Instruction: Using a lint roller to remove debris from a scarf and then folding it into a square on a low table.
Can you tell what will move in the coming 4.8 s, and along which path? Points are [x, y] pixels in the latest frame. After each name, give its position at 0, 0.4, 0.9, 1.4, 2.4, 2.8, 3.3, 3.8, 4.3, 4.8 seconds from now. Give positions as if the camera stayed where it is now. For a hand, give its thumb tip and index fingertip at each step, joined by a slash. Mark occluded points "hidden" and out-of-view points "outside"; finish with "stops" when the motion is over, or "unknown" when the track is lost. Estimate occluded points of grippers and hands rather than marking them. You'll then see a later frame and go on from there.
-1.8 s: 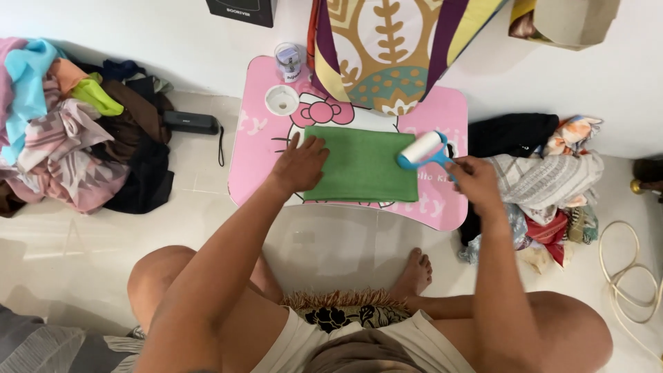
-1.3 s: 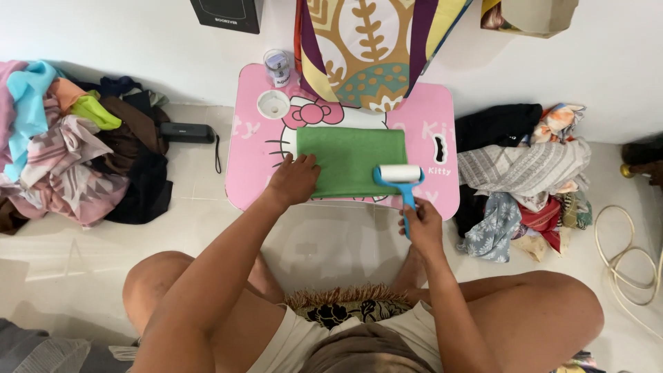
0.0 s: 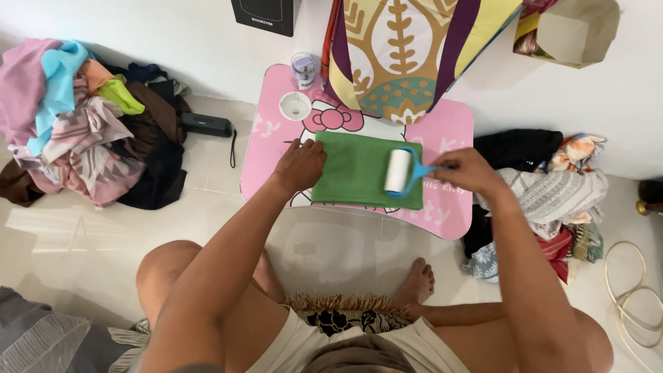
blue lint roller: [412, 172] [356, 152] [438, 167] [633, 45] [576, 62] stops
green scarf: [368, 171] [368, 171] [368, 171] [368, 171] [368, 171] [370, 178] [384, 152] [371, 153] [370, 163] [364, 169]
left hand: [317, 172]/[317, 159] [319, 173]/[318, 153] [317, 174]/[317, 152] [311, 181]/[312, 159] [320, 151]/[320, 131] [326, 148]/[325, 136] [331, 130]/[330, 122] [313, 181]/[318, 175] [311, 196]/[315, 189] [306, 188]/[298, 177]
right hand: [433, 177]/[433, 171] [379, 153]/[379, 147] [462, 171]/[461, 169] [609, 102]/[616, 84] [437, 158]/[438, 147] [404, 162]/[406, 150] [429, 146]/[426, 135] [408, 198]/[404, 189] [412, 215]/[413, 203] [543, 148]/[551, 143]

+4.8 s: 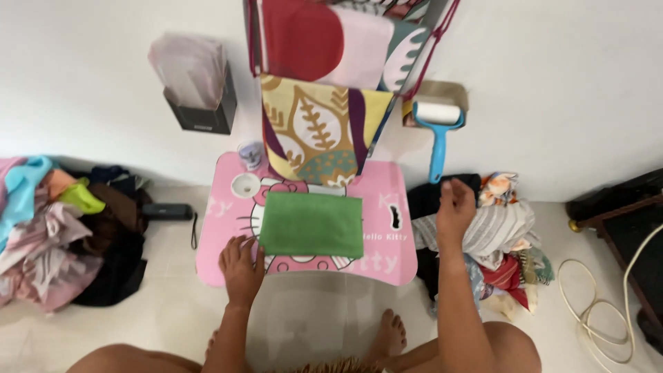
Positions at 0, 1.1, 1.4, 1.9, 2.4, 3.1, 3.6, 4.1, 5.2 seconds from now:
blue lint roller: [439, 128] [296, 237] [349, 241] [294, 230] [369, 231] [364, 215] [315, 216] [358, 222] [371, 218]
left hand: [262, 249]/[254, 240] [266, 243]/[253, 238] [265, 242]/[255, 238] [268, 241]/[258, 236] [266, 236]/[261, 227] [288, 218]/[278, 199] [282, 234]/[272, 213] [281, 234]/[271, 214] [287, 233]/[274, 216]
right hand: [445, 187]/[451, 182] [317, 242]/[312, 230] [370, 248]/[367, 236] [317, 237]/[312, 224] [392, 239]/[389, 227] [384, 217]/[383, 210] [338, 218]/[337, 209] [379, 226]/[377, 217] [393, 228]/[395, 223]

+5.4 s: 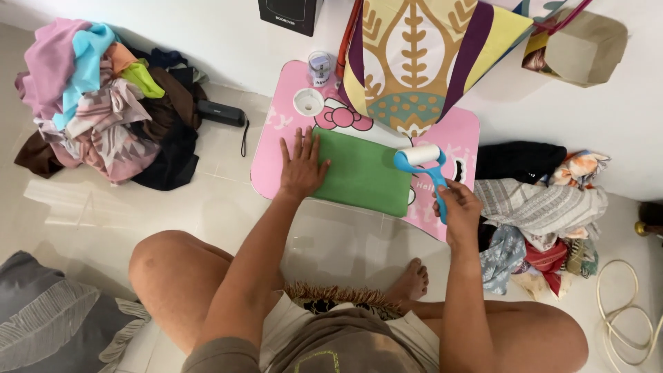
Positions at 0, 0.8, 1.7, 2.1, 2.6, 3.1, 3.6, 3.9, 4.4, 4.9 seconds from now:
blue lint roller: [428, 168] [444, 171] [353, 129] [339, 172] [350, 180] [385, 188] [356, 162] [388, 171] [361, 149] [434, 166]
left hand: [331, 163]/[320, 138] [410, 208]/[401, 177] [322, 204]/[311, 176] [310, 171]/[298, 152] [314, 175]/[318, 161] [320, 180]/[324, 164] [324, 173]/[328, 153] [328, 174]/[328, 153] [332, 158]/[332, 138] [334, 159]/[331, 138]
right hand: [442, 188]/[445, 182] [453, 194]/[461, 179] [355, 144]/[364, 134] [337, 192]/[350, 178] [367, 203]/[370, 184] [406, 199]/[403, 185] [377, 172]/[373, 159] [409, 180]/[405, 168] [385, 157]/[381, 145] [455, 173]/[453, 161]

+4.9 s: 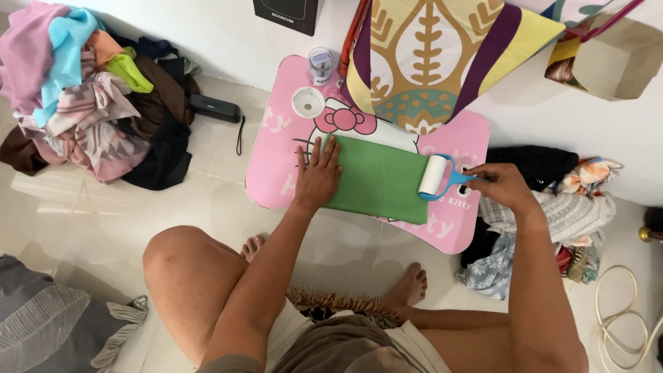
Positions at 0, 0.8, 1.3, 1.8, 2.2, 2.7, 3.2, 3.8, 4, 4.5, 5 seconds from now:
blue lint roller: [445, 177] [437, 195] [355, 193] [443, 208] [364, 183] [351, 147] [351, 206] [335, 185] [333, 181] [375, 188] [420, 186]
left hand: [341, 167]/[338, 145] [334, 173]/[329, 150] [331, 176]/[327, 154] [327, 177]/[317, 154] [326, 194]/[309, 158] [324, 184]/[308, 154] [307, 164]/[297, 145] [304, 158]/[296, 141] [303, 159]/[298, 141] [335, 182]/[336, 161] [336, 173]/[334, 151]
right hand: [468, 186]/[466, 174] [459, 206]/[457, 193] [378, 203]/[375, 190] [466, 221]/[465, 209] [371, 206]/[374, 200] [348, 161]/[356, 159] [362, 228]/[365, 222] [352, 195]/[355, 189] [354, 190]/[355, 182] [395, 200]/[396, 191] [441, 196]/[442, 186]

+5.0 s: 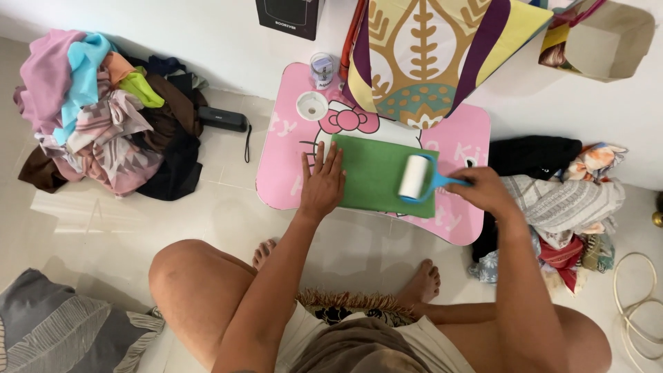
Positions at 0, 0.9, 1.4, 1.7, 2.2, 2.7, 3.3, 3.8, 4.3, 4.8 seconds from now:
blue lint roller: [427, 179] [403, 166] [437, 199] [428, 190] [416, 201] [566, 115] [584, 75] stops
green scarf: [383, 175] [383, 175] [383, 175] [383, 175] [383, 175] [383, 175] [380, 179] [380, 189] [376, 183] [384, 189]
left hand: [343, 171]/[340, 150] [347, 164]/[340, 141] [347, 165]/[340, 141] [348, 164]/[341, 142] [346, 164]/[339, 140] [343, 170]/[335, 146] [333, 170]/[319, 148] [318, 208]/[301, 196] [325, 211]/[318, 214] [338, 245]/[326, 239]
right hand: [449, 187]/[449, 178] [429, 176]/[429, 167] [460, 206]/[459, 199] [452, 200]/[452, 190] [438, 212]/[438, 205] [565, 165]/[581, 145] [583, 107]/[605, 97] [493, 197]/[527, 198] [341, 224]/[343, 182] [373, 229]/[354, 203]

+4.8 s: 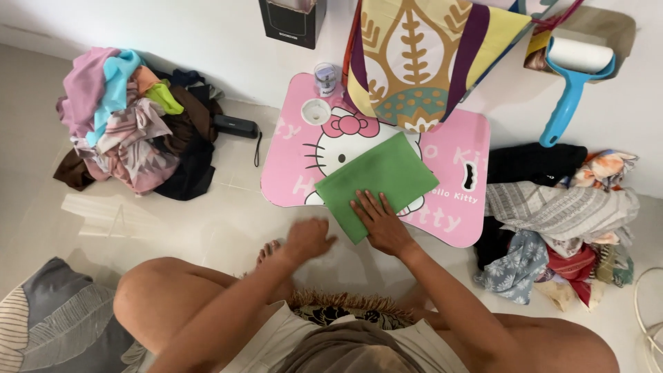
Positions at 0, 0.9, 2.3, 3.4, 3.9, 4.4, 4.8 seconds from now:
green scarf: [377, 186] [379, 196] [394, 182] [392, 184] [376, 182] stops
left hand: [336, 242]/[325, 236] [326, 205]/[356, 193] [369, 164]/[360, 167] [370, 164]/[358, 165] [349, 165]/[335, 167] stops
right hand: [372, 228]/[352, 201] [395, 244]/[365, 223] [419, 184]/[416, 194] [415, 197]/[432, 190] [397, 198]/[404, 178] [394, 194]/[402, 173] [396, 190]/[404, 170]

